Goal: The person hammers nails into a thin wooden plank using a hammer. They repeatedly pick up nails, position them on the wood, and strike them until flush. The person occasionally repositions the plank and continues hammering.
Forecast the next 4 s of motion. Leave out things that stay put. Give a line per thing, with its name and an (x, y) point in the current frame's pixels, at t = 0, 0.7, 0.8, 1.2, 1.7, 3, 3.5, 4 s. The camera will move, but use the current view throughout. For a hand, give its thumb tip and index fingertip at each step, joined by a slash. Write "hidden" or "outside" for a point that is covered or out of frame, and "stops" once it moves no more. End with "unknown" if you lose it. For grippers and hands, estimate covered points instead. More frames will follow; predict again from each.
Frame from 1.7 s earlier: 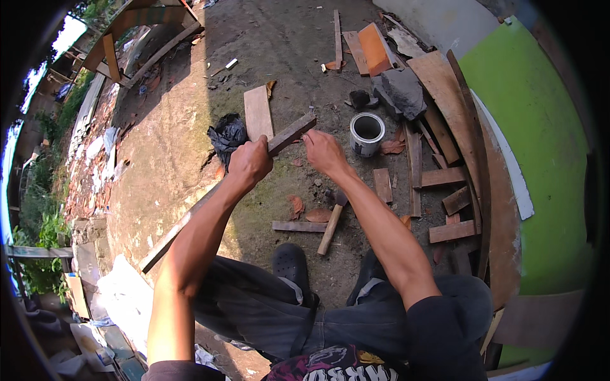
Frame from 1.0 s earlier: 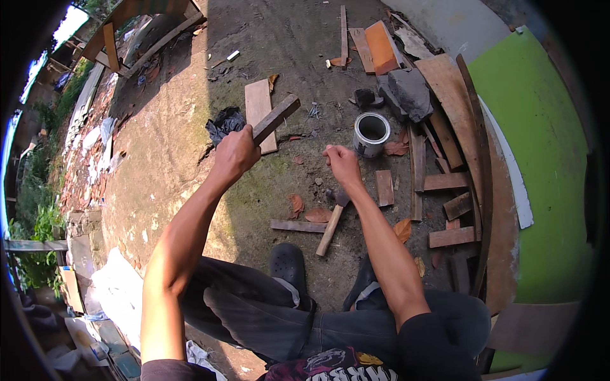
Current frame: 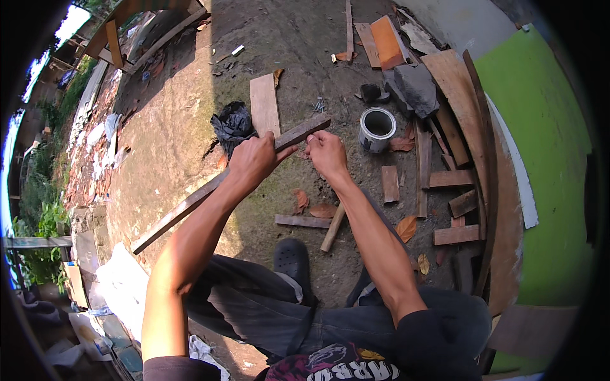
long thin wooden plank: (221, 179) (217, 191) (216, 194) (210, 196) (216, 189) (300, 104) (273, 111) (189, 170)
left hand: (297, 149)/(265, 148) (294, 158)/(265, 165) (294, 159)/(265, 167) (288, 157)/(259, 165) (290, 147)/(273, 131) (298, 123)/(278, 128) (291, 114)/(269, 122) (276, 105)/(256, 122)
right hand: (311, 135)/(310, 141) (308, 148)/(308, 150) (311, 150)/(312, 149) (307, 149)/(305, 147) (338, 113)/(335, 108) (317, 102)/(311, 112) (315, 99)/(313, 105) (313, 100)/(306, 108)

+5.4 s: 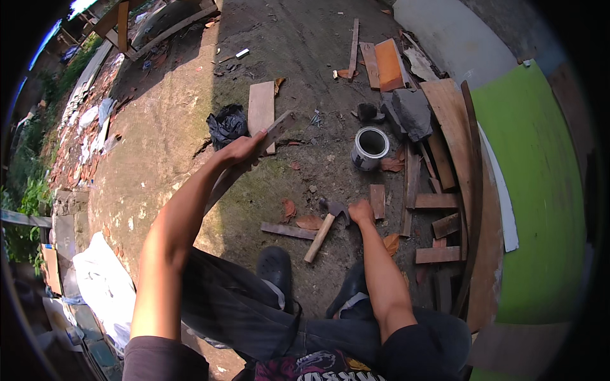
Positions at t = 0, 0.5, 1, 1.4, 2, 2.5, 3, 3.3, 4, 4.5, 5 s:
long thin wooden plank: (238, 170) (289, 159) (299, 162) (309, 160) (337, 147) (293, 174) (293, 169) (332, 140) (281, 213) (296, 192) (245, 229)
short wooden strip: (288, 231) (288, 231) (288, 231) (288, 231) (288, 231) (288, 231) (288, 231) (288, 231) (297, 231) (302, 205) (300, 208)
claw hammer with wooden handle: (323, 231) (322, 231) (321, 231) (325, 228) (346, 221) (446, 175) (421, 186) (381, 193) (316, 225) (320, 223) (323, 220)
left hand: (265, 129)/(261, 157) (286, 148)/(280, 175) (305, 171)/(289, 164) (302, 164)/(292, 171) (342, 163)/(324, 149) (383, 166)/(370, 125) (362, 167)/(353, 126) (330, 158)/(313, 141) (278, 227)/(266, 219) (298, 205)/(280, 198) (296, 213)/(278, 205)
right hand: (351, 202)/(356, 206) (325, 219)/(333, 230) (315, 226)/(327, 229) (317, 226)/(326, 231) (339, 223)/(343, 225) (442, 188)/(447, 188) (423, 199)/(430, 201) (391, 206)/(401, 201) (316, 241)/(322, 234) (316, 227)/(321, 225) (329, 221)/(337, 224)

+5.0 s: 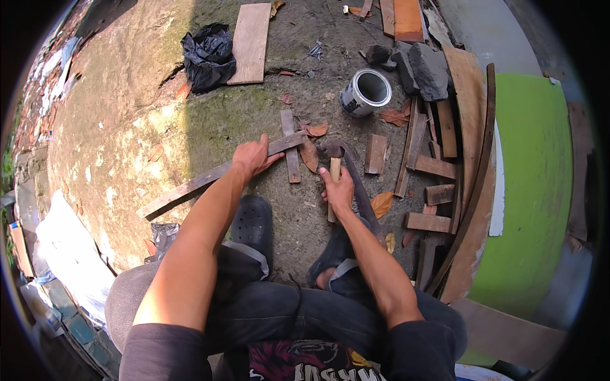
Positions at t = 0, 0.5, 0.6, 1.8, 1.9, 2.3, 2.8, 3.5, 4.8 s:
long thin wooden plank: (219, 171) (221, 165) (220, 165) (219, 160) (219, 160) (218, 157) (219, 154) (220, 150) (295, 132)
claw hammer with wooden handle: (335, 173) (321, 146) (312, 133) (298, 112) (289, 96) (318, 117) (329, 142) (337, 161) (361, 173)
left hand: (283, 155)/(261, 144) (284, 153)/(273, 133) (284, 152)/(275, 132) unknown
right hand: (322, 169)/(330, 173) (323, 152)/(331, 142) (319, 142)/(327, 130) (315, 131)/(326, 124) (310, 118)/(321, 110) (330, 136)/(341, 135) (331, 153)/(343, 154) (333, 166)/(343, 171) (352, 184)/(360, 180)

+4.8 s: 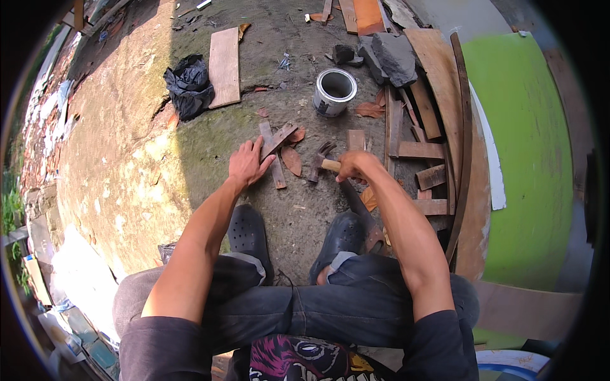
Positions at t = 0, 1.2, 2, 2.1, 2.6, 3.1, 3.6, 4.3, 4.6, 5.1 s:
long thin wooden plank: (274, 141) (255, 104) (260, 152) (264, 162) (280, 203) (281, 195) stops
short wooden strip: (274, 160) (284, 124) (304, 87) (297, 91) (270, 137) (274, 142) (277, 141) (278, 141) (265, 143) (267, 144)
claw hammer with wooden handle: (333, 166) (330, 153) (330, 153) (330, 153) (330, 153) (317, 156) (283, 143) (236, 117) (237, 110) (241, 102)
left hand: (272, 157)/(262, 139) (256, 123)/(242, 117) (255, 87)/(231, 89) (259, 102)/(235, 103) (277, 163)/(259, 151) (269, 152)/(259, 143) (268, 156)/(262, 144) (266, 147)/(264, 142) (273, 152)/(259, 143) (278, 151)/(262, 146)
right hand: (338, 181)/(345, 177) (282, 155)/(300, 139) (296, 117)/(309, 97) (296, 120)/(308, 99) (298, 146)/(293, 130) (335, 165)/(337, 156) (320, 130)/(334, 122) (290, 59)/(290, 88) (272, 52)/(275, 78) (271, 45)/(274, 71)

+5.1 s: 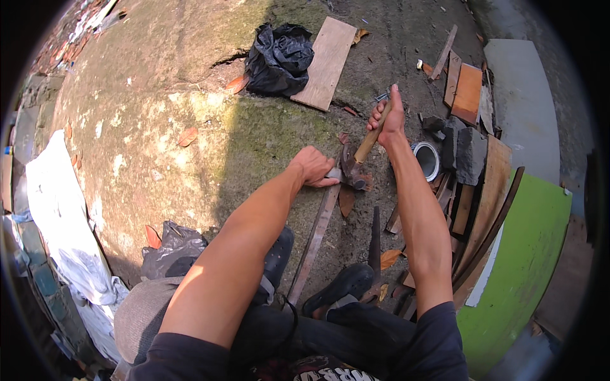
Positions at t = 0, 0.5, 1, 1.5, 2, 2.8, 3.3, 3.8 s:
short wooden strip: (334, 174) (333, 174) (333, 171) (333, 169) (335, 169) (334, 168) (333, 167) (355, 172)
claw hammer with wooden handle: (366, 146) (368, 157) (372, 146) (375, 146) (373, 140) (372, 149) (390, 180) (425, 238)
left hand: (337, 183)/(320, 166) (336, 184)/(319, 164) (337, 181)/(321, 163) (338, 179)/(321, 161) (338, 179)/(320, 161) (338, 178)/(320, 160) (337, 177)/(320, 158) (366, 168)/(352, 168)
right hand: (398, 85)/(383, 110) (396, 104)/(385, 123) (397, 89)/(387, 110) (406, 98)/(395, 116) (378, 77)/(372, 103) (384, 91)/(373, 110) (405, 164)/(386, 169) (480, 233)/(457, 236)

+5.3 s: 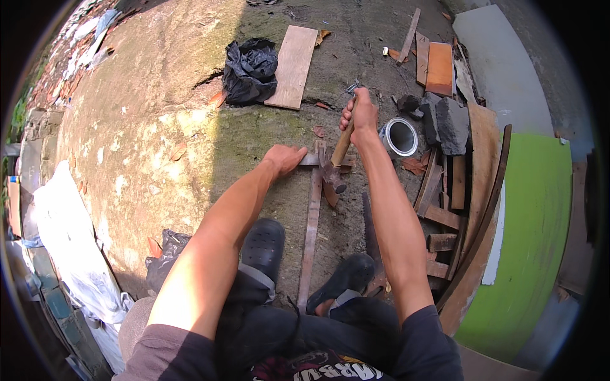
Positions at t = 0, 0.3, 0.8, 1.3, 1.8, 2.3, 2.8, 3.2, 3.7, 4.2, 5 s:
short wooden strip: (312, 160) (311, 163) (314, 169) (324, 172) (319, 175) (315, 172) (319, 173) (318, 172) (321, 175) (333, 174) (346, 185)
claw hammer with wooden handle: (341, 148) (330, 138) (333, 140) (339, 138) (351, 145) (338, 142) (338, 144) (336, 144) (335, 168) (418, 179) (479, 245)
left hand: (294, 160)/(297, 155) (298, 161)/(301, 159) (306, 172)/(301, 164) (316, 179)/(308, 163) (313, 181)/(304, 164) (316, 181)/(304, 166) (319, 183)/(307, 166) (318, 182)/(306, 166) (321, 183)/(309, 167) (345, 164)/(330, 153) (423, 209)/(409, 214)
right hand: (357, 90)/(352, 107) (337, 83)/(334, 97) (343, 83)/(340, 99) (338, 116)/(339, 131) (373, 91)/(367, 110) (346, 89)/(344, 103) (362, 91)/(355, 107) (366, 99)/(355, 113) (365, 161)/(351, 167) (497, 162)/(475, 176) (537, 208)/(517, 231)

